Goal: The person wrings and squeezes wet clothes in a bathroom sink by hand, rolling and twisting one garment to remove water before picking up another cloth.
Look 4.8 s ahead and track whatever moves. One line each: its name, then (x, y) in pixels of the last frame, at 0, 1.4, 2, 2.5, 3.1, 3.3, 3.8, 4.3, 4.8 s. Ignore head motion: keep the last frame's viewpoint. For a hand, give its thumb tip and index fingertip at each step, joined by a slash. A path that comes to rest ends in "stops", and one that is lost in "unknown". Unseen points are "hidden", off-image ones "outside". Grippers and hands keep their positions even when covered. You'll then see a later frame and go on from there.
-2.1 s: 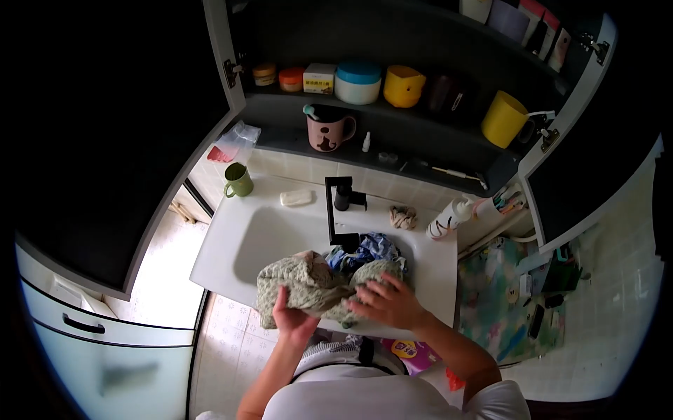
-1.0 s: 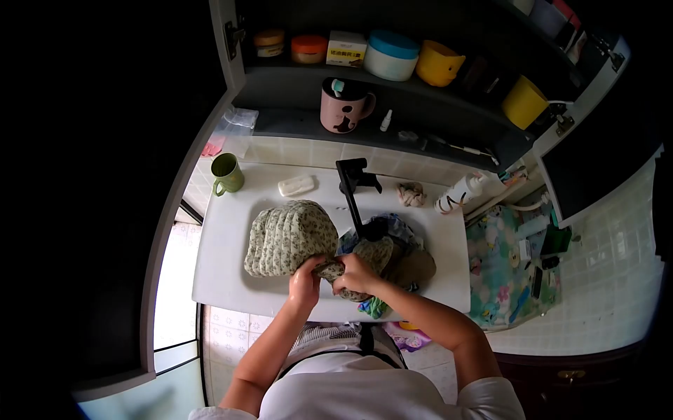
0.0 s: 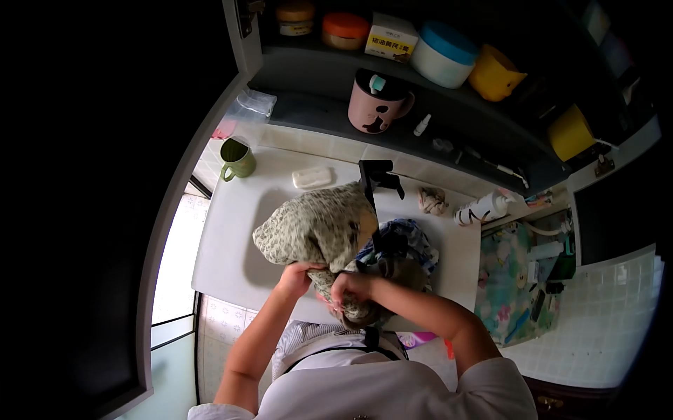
olive-green floral garment: (331, 250) (323, 272) (347, 252) (344, 253) (327, 268) (329, 275) (333, 292) (308, 285) (318, 300)
left hand: (313, 260)/(321, 246) (303, 270)/(291, 252) (304, 250)/(319, 240) (314, 257)/(324, 246) (316, 286)/(315, 266) (321, 306)/(289, 256) (264, 260)/(295, 263) (286, 272)/(266, 222) (255, 234)/(272, 248)
right hand: (336, 301)/(329, 302) (312, 291)/(332, 255) (312, 291)/(316, 259) (310, 297)/(297, 292) (323, 260)/(337, 233) (335, 254)/(343, 240) (348, 281)/(355, 247) (315, 259)/(332, 209) (259, 261)/(282, 254)

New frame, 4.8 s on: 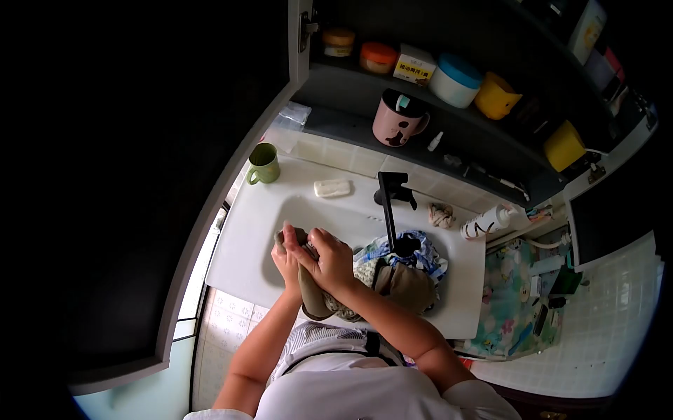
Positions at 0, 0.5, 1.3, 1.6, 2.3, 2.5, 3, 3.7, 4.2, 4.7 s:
olive-green floral garment: (342, 289) (336, 281) (320, 272) (345, 287) (344, 293) (342, 293) (333, 293) (350, 293) stops
left hand: (288, 225)/(301, 240) (298, 230)/(301, 223) (296, 260)/(319, 251) (329, 292)/(344, 288) (315, 291)/(322, 265) (324, 278)/(317, 252) (298, 266)/(300, 260) (327, 298)/(321, 283) (317, 291)/(309, 274) (325, 274)/(316, 257)
right hand: (292, 247)/(311, 244) (323, 215)/(325, 231) (361, 275)/(337, 248) (335, 273)/(313, 308) (333, 250)/(324, 247) (329, 251)/(313, 245) (331, 256)/(305, 217) (331, 250)/(311, 245) (336, 279)/(326, 266) (337, 266)/(328, 238)

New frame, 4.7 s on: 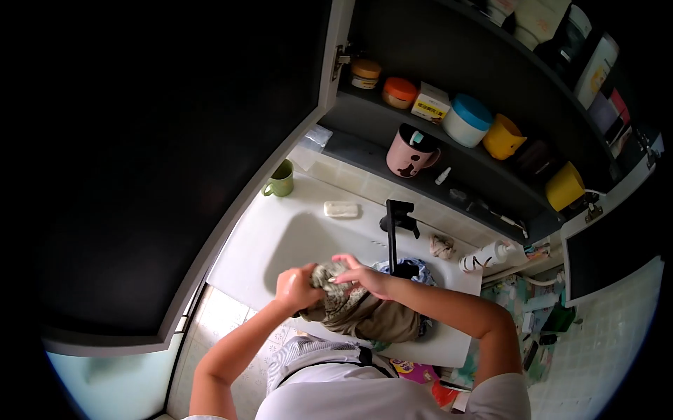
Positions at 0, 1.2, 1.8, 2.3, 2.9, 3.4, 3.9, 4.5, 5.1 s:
olive-green floral garment: (352, 308) (357, 310) (356, 301) (363, 299) (351, 304) (352, 312) (350, 302) (350, 302) (358, 306)
left hand: (326, 288)/(319, 271) (329, 280)/(329, 272) (332, 303)/(328, 264) (334, 274)/(344, 256) (340, 290)/(328, 272) (323, 287)/(326, 272) (326, 280)/(327, 271) (294, 268)/(324, 266) (345, 304)/(351, 279)
right hand: (339, 281)/(333, 255) (329, 278)/(326, 272) (353, 279)/(355, 280) (356, 269)/(332, 261) (349, 262)/(340, 254) (342, 298)/(344, 297) (344, 275)/(314, 253) (338, 272)/(314, 266) (362, 269)/(351, 256)

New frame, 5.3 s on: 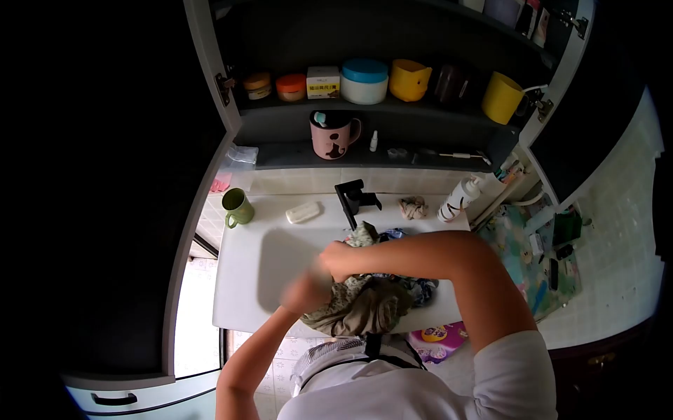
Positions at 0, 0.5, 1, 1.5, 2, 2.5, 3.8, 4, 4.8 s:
olive-green floral garment: (352, 296) (345, 302) (322, 298) (274, 265) (263, 283) (257, 288) stops
blue and white patterned cloth: (413, 281) (413, 281) (413, 281) (413, 281) (413, 281) (413, 281) (410, 266) (416, 266) (448, 264)
left hand: (330, 298)/(318, 269) (321, 287)/(320, 281) (306, 301)/(290, 287) (246, 277)/(237, 261) (281, 305)/(252, 275) (328, 306)/(325, 274) (399, 316)/(404, 306) (393, 313)/(391, 305) (424, 270)/(436, 251)
right hand: (339, 272)/(336, 267) (330, 299)/(330, 297) (354, 291)/(357, 268) (342, 319)/(344, 295) (345, 327)/(345, 309) (371, 313)/(374, 298) (400, 288)/(387, 279) (418, 292)/(413, 288) (458, 283)/(464, 259)

